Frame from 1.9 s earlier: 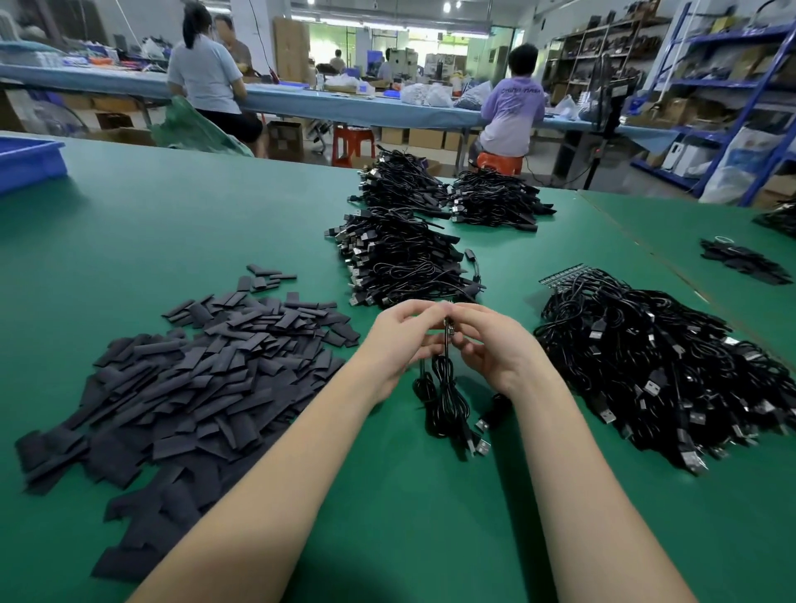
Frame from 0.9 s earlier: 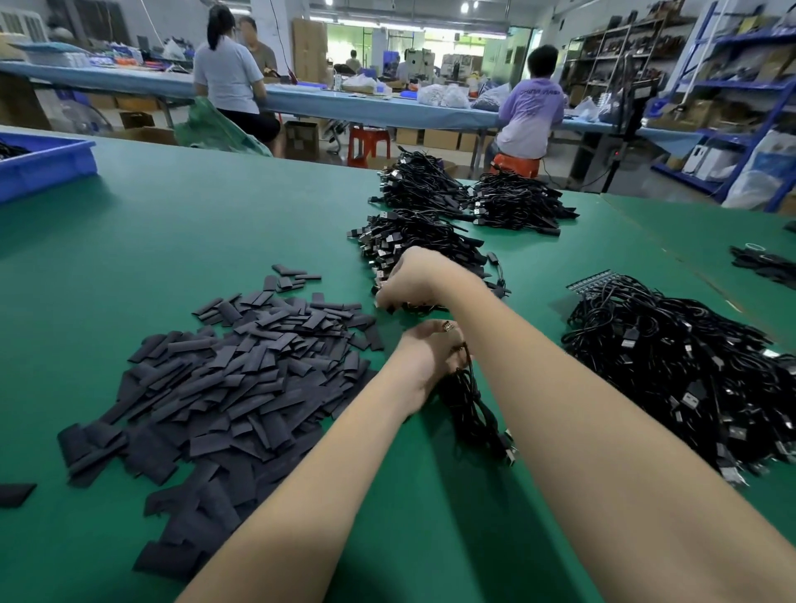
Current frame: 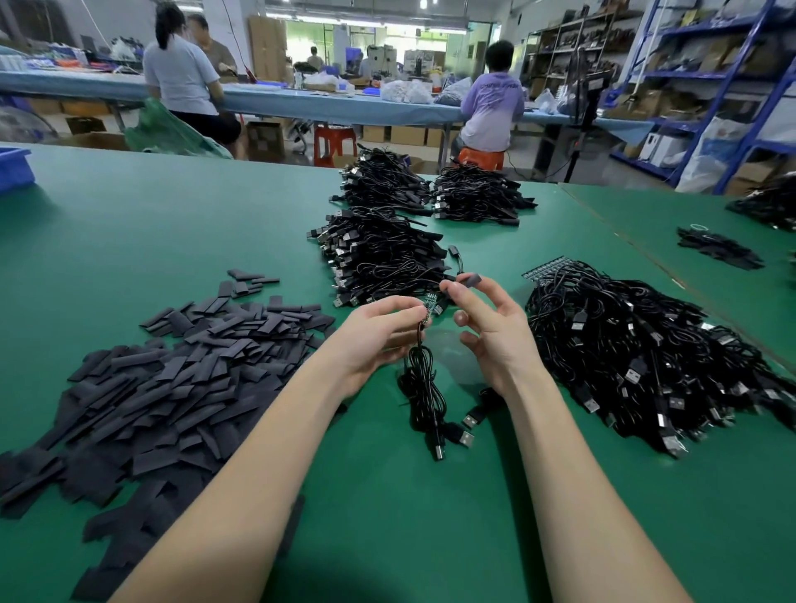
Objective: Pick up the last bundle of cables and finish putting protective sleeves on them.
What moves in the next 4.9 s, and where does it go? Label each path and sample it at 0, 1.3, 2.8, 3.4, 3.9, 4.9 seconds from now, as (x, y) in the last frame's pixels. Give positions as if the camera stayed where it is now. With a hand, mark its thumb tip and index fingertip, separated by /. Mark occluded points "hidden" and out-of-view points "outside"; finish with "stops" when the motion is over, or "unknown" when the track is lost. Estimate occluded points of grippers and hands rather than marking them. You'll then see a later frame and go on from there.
coiled black USB cable: (427, 395) (415, 397) (417, 369) (416, 364) (427, 298) (401, 258)
flat dark gray sleeve: (470, 281) (457, 300) (437, 290) (432, 292) (476, 275) hidden
left hand: (427, 310)/(427, 306) (425, 323)/(429, 318) (428, 304)/(425, 299) (425, 297)/(424, 290) (425, 312)/(415, 303) (393, 285)/(399, 238)
right hand: (445, 284)/(459, 278) (441, 311)/(444, 299) (437, 289)/(448, 268) (431, 285)/(443, 271) (475, 274)/(488, 269) (409, 327)/(414, 323)

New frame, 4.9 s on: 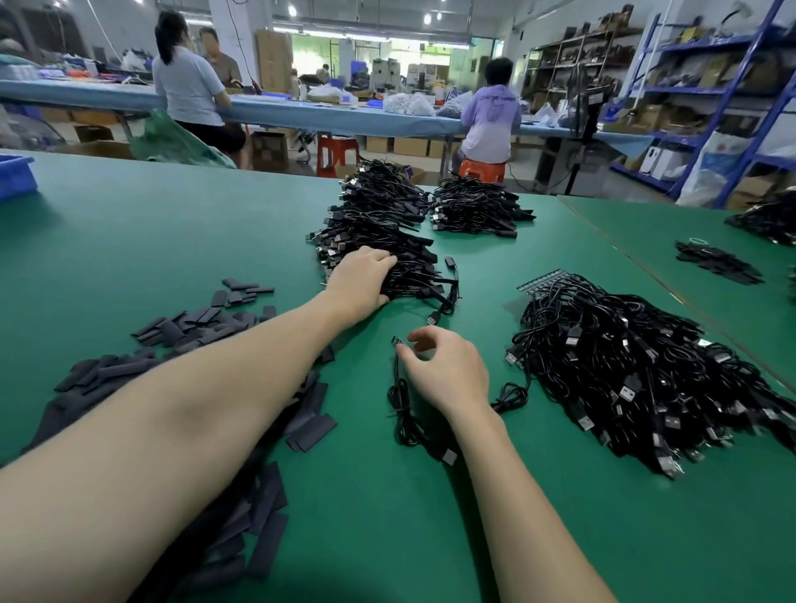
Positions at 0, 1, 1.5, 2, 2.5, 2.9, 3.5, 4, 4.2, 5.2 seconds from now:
flat dark gray sleeve: hidden hidden hidden hidden (459, 299) (456, 303) (446, 308) stops
left hand: (388, 296)/(394, 249) (421, 332)/(414, 330) unknown
right hand: (401, 340)/(407, 336) (434, 312)/(435, 313) (320, 345)/(332, 317) (373, 286)/(390, 283) (437, 307)/(439, 301) (432, 309)/(434, 302) (430, 317)/(425, 309) (431, 315)/(429, 314) (429, 317)/(426, 317) (428, 317)/(424, 319)

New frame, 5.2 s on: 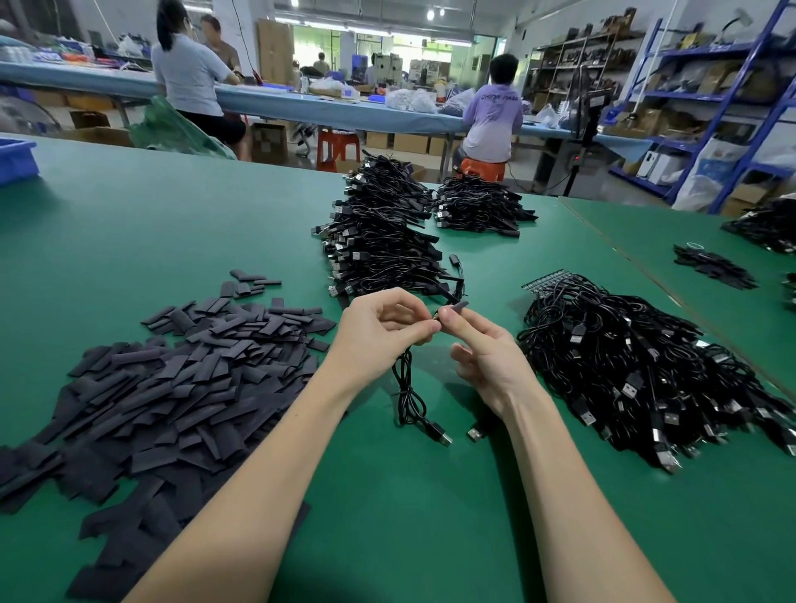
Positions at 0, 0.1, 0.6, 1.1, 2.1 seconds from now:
coiled black USB cable: (408, 399) (409, 399) (414, 395) (424, 360) (399, 245)
flat dark gray sleeve: (455, 307) (458, 306) (439, 314) (473, 297) hidden
left hand: (438, 328)/(429, 321) (438, 327)/(429, 321) (433, 324)/(427, 319) (447, 356)/(434, 330) (399, 262)/(400, 242)
right hand: (440, 312)/(434, 313) (440, 307)/(437, 307) (436, 304)/(447, 285) (465, 292)/(485, 286) (458, 316)/(456, 312)

